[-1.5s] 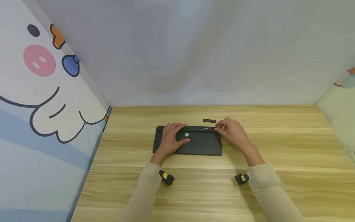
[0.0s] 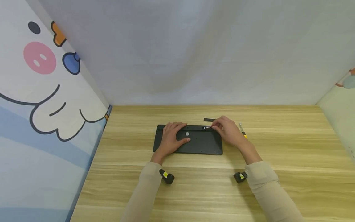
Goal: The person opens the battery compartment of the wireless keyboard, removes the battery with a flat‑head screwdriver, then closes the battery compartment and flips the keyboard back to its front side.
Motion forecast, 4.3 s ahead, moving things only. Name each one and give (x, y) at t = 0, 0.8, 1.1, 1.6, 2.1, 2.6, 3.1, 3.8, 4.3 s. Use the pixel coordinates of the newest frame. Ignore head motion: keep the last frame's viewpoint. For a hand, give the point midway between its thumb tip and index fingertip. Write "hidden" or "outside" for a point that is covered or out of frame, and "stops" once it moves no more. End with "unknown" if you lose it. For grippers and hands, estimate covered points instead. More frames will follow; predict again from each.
small red and silver battery: (209, 127) (222, 119) (225, 118) (228, 119) (228, 119) (227, 120) hidden hidden hidden
right hand: (208, 126) (222, 120) (224, 118) (227, 119) (227, 119) (222, 117) (214, 119) (208, 121) (208, 120)

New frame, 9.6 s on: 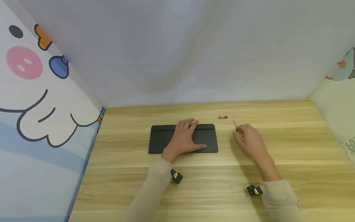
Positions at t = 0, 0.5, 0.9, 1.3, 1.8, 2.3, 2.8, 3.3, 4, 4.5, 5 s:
black wireless keyboard: (183, 139) (183, 139) (183, 139) (184, 137) (188, 134) (190, 128) (191, 127) (190, 125) (191, 124) (194, 122) (198, 125)
left hand: (198, 131) (209, 135) (210, 135) (211, 133) (212, 127) (210, 118) (206, 113) (201, 108) (191, 105) stops
right hand: (230, 130) (236, 135) (236, 135) (236, 135) (236, 135) (236, 135) (236, 135) (236, 135) (233, 131) (213, 136) (201, 141)

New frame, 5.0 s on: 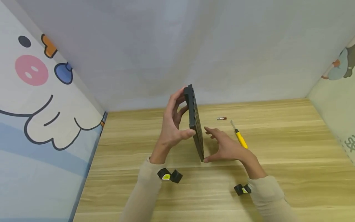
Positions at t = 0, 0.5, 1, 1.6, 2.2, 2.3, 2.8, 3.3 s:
black wireless keyboard: (196, 125) (193, 126) (192, 126) (189, 128) (188, 131) (188, 131) (190, 136) (192, 138)
left hand: (186, 106) (178, 106) (169, 109) (162, 116) (156, 124) (156, 126) (158, 134) (160, 137)
right hand: (200, 142) (198, 145) (205, 142) (211, 140) (215, 136) stops

